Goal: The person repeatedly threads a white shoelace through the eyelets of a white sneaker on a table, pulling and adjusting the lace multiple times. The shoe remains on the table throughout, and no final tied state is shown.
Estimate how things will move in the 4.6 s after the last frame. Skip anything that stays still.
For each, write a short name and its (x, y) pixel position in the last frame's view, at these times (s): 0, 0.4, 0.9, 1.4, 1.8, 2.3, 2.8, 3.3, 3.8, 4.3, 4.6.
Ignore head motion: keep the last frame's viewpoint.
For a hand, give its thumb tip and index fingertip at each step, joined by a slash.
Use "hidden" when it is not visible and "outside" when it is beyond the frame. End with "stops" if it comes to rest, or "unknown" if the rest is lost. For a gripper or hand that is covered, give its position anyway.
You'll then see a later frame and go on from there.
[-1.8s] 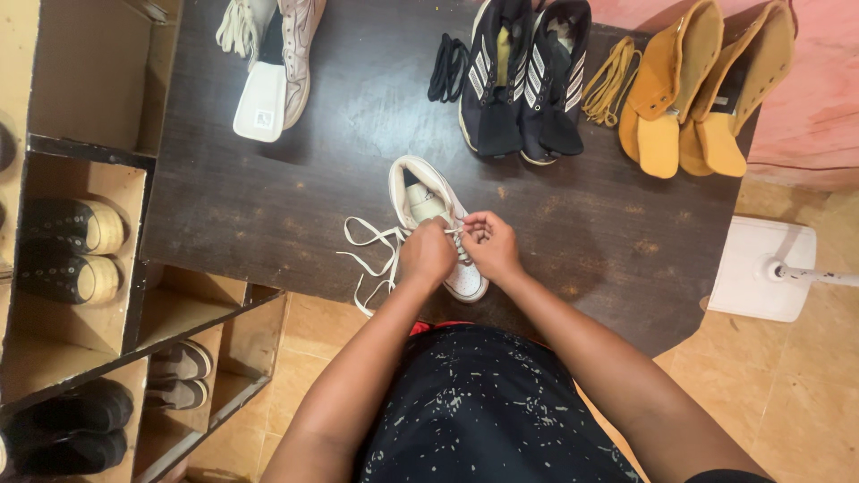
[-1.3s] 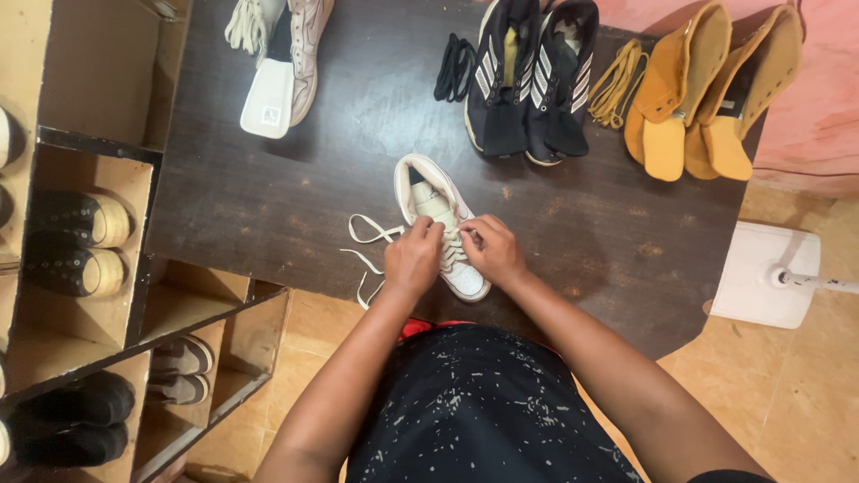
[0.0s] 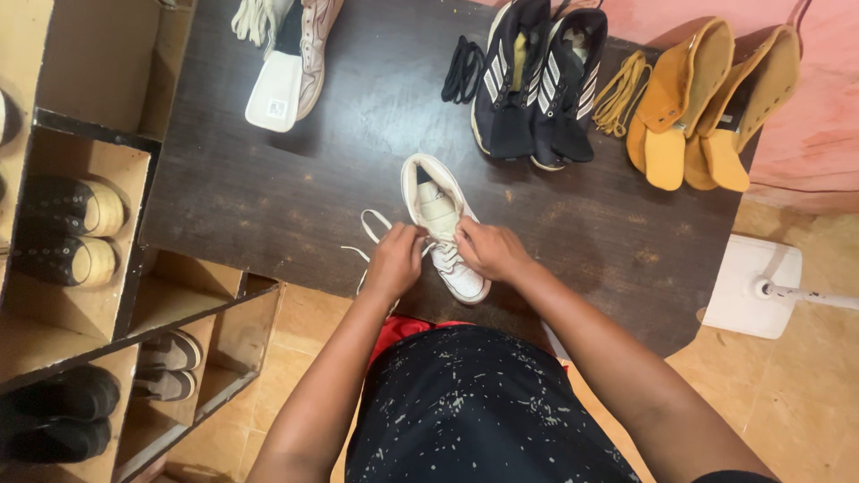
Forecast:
left hand: (423, 239)/(423, 234) (424, 245)/(422, 244) (425, 253)/(418, 236) (430, 244)/(427, 240) (424, 238)/(424, 241) (429, 238)/(429, 241) (427, 233)/(426, 235) (432, 245)/(422, 235) (425, 236)/(421, 235) (437, 234)/(438, 228) (443, 232)/(433, 222)
right hand: (456, 238)/(461, 232) (452, 239)/(458, 231) (451, 240)/(456, 233) (447, 241)/(448, 234) (464, 242)/(464, 224) (460, 250)/(468, 228) (458, 245)/(466, 226) (460, 240)/(465, 229) (459, 245)/(455, 230) (450, 233)/(450, 225) (454, 214)/(456, 209)

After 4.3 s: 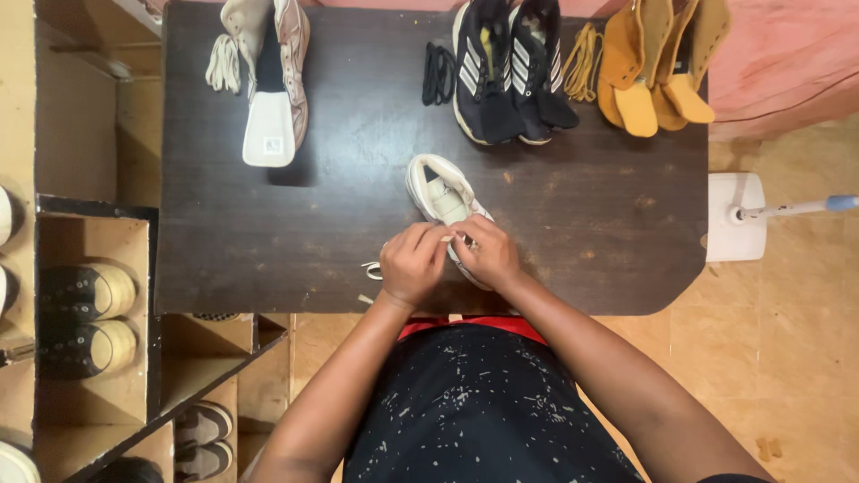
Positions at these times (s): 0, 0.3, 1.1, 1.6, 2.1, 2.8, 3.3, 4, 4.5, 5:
white shoelace: (446, 240) (445, 238) (442, 235) (438, 236) (473, 234) (435, 247) (416, 242) (413, 250) stops
left hand: (445, 237)/(446, 231) (450, 234)/(438, 226) (432, 261)/(434, 258) (409, 266)/(408, 240) (467, 243)/(468, 238) (418, 278)/(417, 263) (455, 242)/(454, 238) (460, 230)/(455, 235) (458, 237)/(458, 231) (459, 237)/(457, 226)
right hand: (455, 234)/(452, 226) (458, 214)/(458, 209) (495, 168)/(495, 160) (493, 176)/(491, 162) (494, 185)/(495, 168) (472, 217)/(466, 214) (479, 225)/(477, 204) (469, 220)/(471, 214) (473, 225)/(473, 222) (470, 229)/(470, 220)

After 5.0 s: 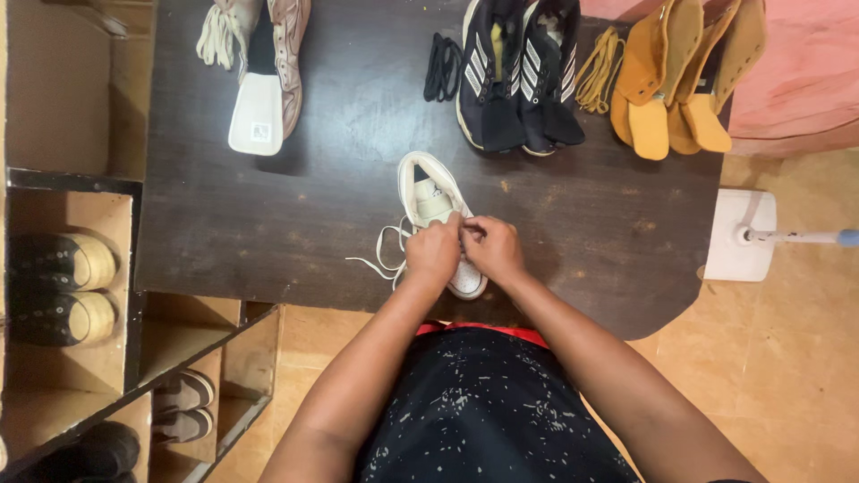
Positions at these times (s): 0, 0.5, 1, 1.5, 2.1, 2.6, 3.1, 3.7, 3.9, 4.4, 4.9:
white shoelace: (401, 247) (397, 247) (399, 246) (397, 246) (446, 245) stops
left hand: (453, 236)/(453, 224) (447, 233)/(445, 227) (449, 232)/(446, 217) (445, 228)/(447, 224) (443, 238)/(441, 225) (422, 256)/(418, 249) (428, 261)/(425, 256) (402, 268)/(400, 264) (408, 267)/(404, 264) (416, 269)/(411, 267) (421, 264)/(414, 260)
right hand: (465, 229)/(466, 220) (466, 229)/(470, 222) (465, 229)/(468, 223) (462, 228)/(462, 223) (488, 219)/(485, 220) (536, 203)/(535, 201) (462, 232)/(466, 217) (550, 193)/(550, 190) (528, 205)/(531, 187) (494, 212)/(495, 210) (490, 219)/(504, 193)

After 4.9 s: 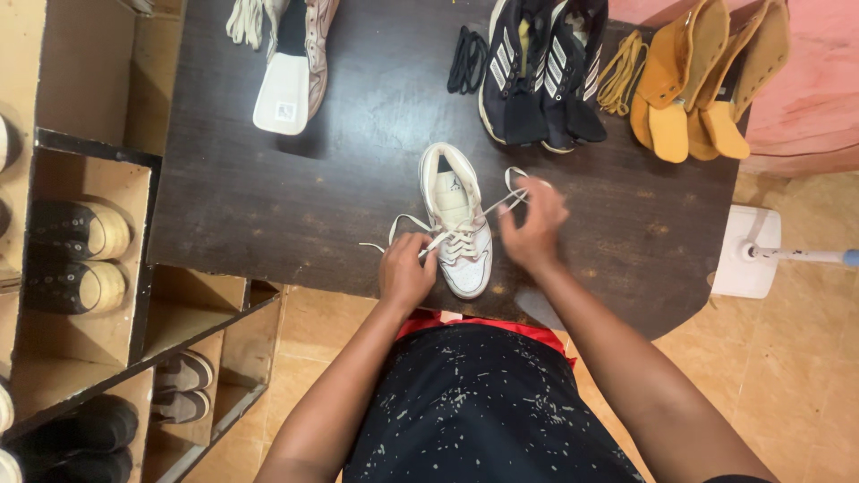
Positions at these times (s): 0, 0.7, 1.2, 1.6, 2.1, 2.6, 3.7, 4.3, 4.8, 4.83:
white shoelace: (456, 232) (456, 231) (455, 236) (461, 237) (475, 225) (476, 221) (455, 232) stops
left hand: (434, 250)/(428, 246) (439, 245)/(435, 231) (443, 238)/(432, 229) (455, 243)/(450, 235) (467, 226)/(462, 221) (461, 221)/(458, 215) (440, 231)/(432, 230) (418, 216)/(410, 209) (439, 220)/(432, 223) (438, 220)/(432, 222)
right hand: (506, 210)/(522, 185) (521, 196)/(525, 194) (478, 219)/(480, 219) (479, 226)/(483, 221) (481, 221)/(476, 225) (476, 220)/(476, 216) (485, 205)/(484, 204) (490, 209)/(492, 208) stops

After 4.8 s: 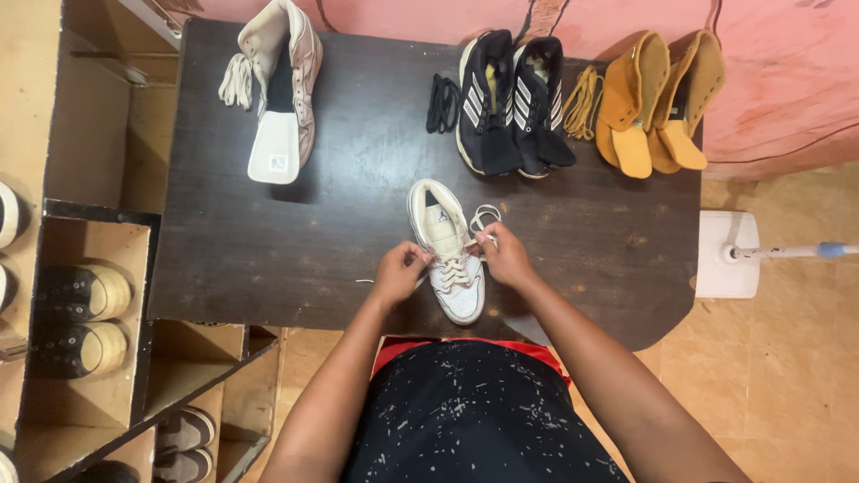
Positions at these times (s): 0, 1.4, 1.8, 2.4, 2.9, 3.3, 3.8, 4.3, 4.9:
white sneaker: (447, 252) (455, 255) (455, 257) (449, 250) (448, 251) (447, 251) (464, 243) (471, 247) (456, 249)
white shoelace: (450, 263) (456, 267) (458, 263) (465, 261) (467, 256) (488, 245) (523, 280) (547, 291) (530, 285)
left hand: (430, 255)/(425, 258) (454, 239)/(451, 225) (444, 223)/(441, 210) (458, 259)/(450, 253) (471, 269)/(464, 254) (496, 246)/(493, 246) (530, 296)/(521, 284) (545, 297)/(530, 301) (507, 297)/(498, 301)
right hand: (479, 235)/(481, 238) (467, 283)/(472, 237) (479, 244)/(483, 242) (467, 242)/(469, 247) (475, 243)/(483, 236) (516, 230)/(521, 222) (601, 237)/(602, 232) (678, 257)/(684, 254) (697, 229)/(691, 227)

